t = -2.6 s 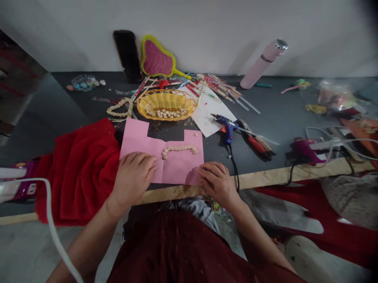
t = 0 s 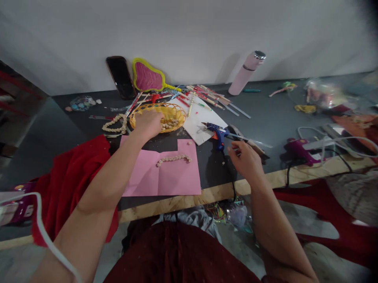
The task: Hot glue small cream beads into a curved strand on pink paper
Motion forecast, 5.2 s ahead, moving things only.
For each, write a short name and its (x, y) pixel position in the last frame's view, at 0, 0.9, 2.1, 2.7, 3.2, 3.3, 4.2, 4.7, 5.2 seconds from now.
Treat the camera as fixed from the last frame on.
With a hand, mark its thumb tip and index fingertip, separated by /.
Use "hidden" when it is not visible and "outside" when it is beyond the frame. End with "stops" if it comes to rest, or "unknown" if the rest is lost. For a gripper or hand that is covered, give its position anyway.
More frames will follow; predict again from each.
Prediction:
blue hot glue gun: (218, 132) (219, 131) (207, 173) (200, 182) (199, 182) (200, 182) (204, 172) (216, 128) (217, 131)
small cream bead: hidden (173, 119) (159, 170) (164, 178) (164, 179) (164, 179) (164, 177) (159, 176) (160, 171)
left hand: (164, 122)/(167, 121) (174, 123)/(172, 123) (162, 175)/(160, 167) (167, 182)/(163, 178) (167, 184)/(163, 178) (167, 183)/(163, 179) (165, 179)/(162, 177) (159, 178)/(157, 177) (161, 173)/(158, 173)
right hand: (228, 147)/(229, 144) (215, 139)/(223, 146) (210, 182)/(201, 173) (202, 190)/(195, 174) (201, 191)/(195, 176) (202, 191)/(196, 176) (208, 174)/(200, 180) (217, 129)/(217, 133) (179, 153)/(174, 152)

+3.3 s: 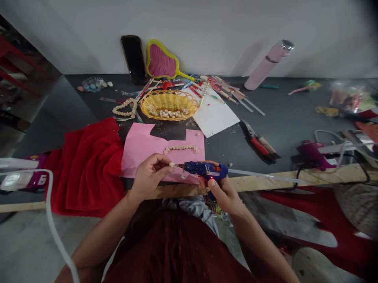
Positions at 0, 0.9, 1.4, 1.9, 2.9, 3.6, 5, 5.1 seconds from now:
blue hot glue gun: (209, 171) (212, 163) (228, 121) (229, 124) stops
small cream bead: (172, 164) (171, 163) (166, 162) (167, 158) (164, 155) stops
left hand: (174, 169)/(170, 164) (173, 165)/(169, 163) (166, 163)/(164, 162) (168, 159)/(165, 160) (167, 157)/(163, 156) (162, 155)/(161, 158) stops
right hand: (209, 179)/(204, 165) (217, 164)/(206, 170) (229, 121)/(229, 126) (189, 141)/(182, 140) (167, 150)/(166, 151) stops

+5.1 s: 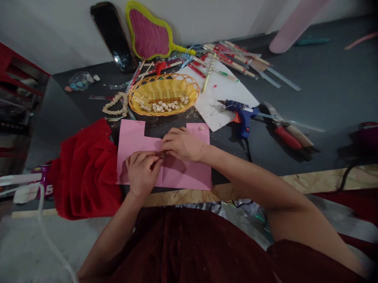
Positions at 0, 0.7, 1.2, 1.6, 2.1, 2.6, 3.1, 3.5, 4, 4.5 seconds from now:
left hand: (161, 158)/(160, 159) (159, 159)/(159, 158) (159, 158)/(161, 160) (161, 157)/(161, 159) (162, 157)/(161, 159) (161, 158)/(161, 160) (161, 160)/(159, 159) (152, 166)/(153, 165) (148, 166)/(152, 161) (155, 148)/(151, 148)
right hand: (166, 151)/(164, 151) (166, 151)/(165, 151) (166, 152)/(164, 152) (165, 152)/(164, 152) (166, 152)/(165, 152) (165, 152)/(164, 152) (166, 152)/(164, 152) (166, 152)/(160, 148) (183, 137)/(167, 133) (202, 155)/(189, 149)

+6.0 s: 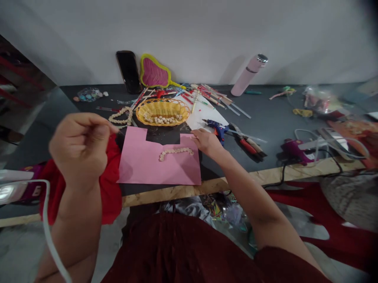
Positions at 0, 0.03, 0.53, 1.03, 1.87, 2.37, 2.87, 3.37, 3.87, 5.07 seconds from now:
small cream bead: (193, 137) (193, 137) (196, 137) (195, 156) hidden hidden hidden hidden hidden hidden
small cream bead: hidden hidden hidden hidden hidden (175, 113) (203, 155) (191, 178) (202, 158) (191, 155)
left hand: (117, 133)/(117, 131) (117, 133)/(117, 131) (154, 178)/(154, 184) (153, 171)/(162, 172) (134, 170)/(141, 167) (155, 182)/(165, 181) (164, 182)/(170, 181) (165, 182)/(170, 180) (163, 167)/(166, 162) (162, 157)/(168, 151)
right hand: (194, 138)/(191, 134) (193, 137)/(190, 133) (196, 137)/(193, 136) (198, 157)/(192, 155) unknown

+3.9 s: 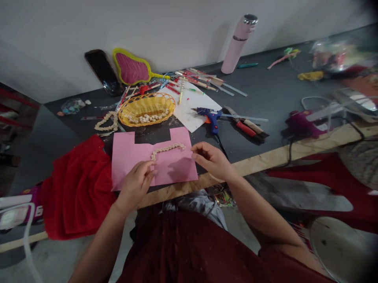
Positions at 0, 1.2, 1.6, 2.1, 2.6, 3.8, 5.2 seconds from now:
small cream bead: (192, 153) (184, 150) hidden hidden hidden hidden hidden
left hand: (153, 170)/(156, 163) (154, 158)/(160, 151) stops
right hand: (193, 155)/(189, 151) (185, 151)/(179, 144) (184, 149)/(178, 144) (185, 150)/(178, 144) (185, 151)/(179, 144) (187, 149)/(186, 151) (186, 148)/(179, 148)

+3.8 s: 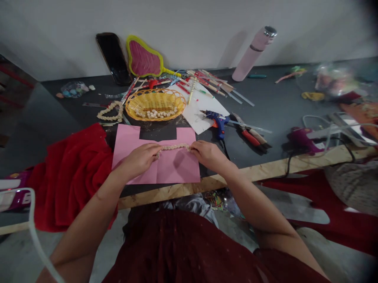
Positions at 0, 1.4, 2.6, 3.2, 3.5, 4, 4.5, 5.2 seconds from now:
blue hot glue gun: (219, 119) (219, 119) (219, 119) (219, 119) (219, 119) (219, 119) (239, 119) (210, 169)
small cream bead: hidden hidden hidden (196, 151) (178, 154) (148, 160) (164, 171) (170, 163)
left hand: (157, 155)/(164, 149) (155, 156)/(164, 151) (155, 153)/(162, 147) (186, 160)/(191, 150) (191, 161)/(196, 161) (149, 161)/(149, 156) (165, 174)/(165, 170) (172, 165)/(168, 162)
right hand: (192, 150)/(190, 151) (191, 149)/(183, 148) (188, 149)/(185, 149) (214, 132)/(199, 130) (206, 141)/(193, 134) (216, 126)/(222, 131) (239, 127)/(236, 127) (206, 179)/(201, 185)

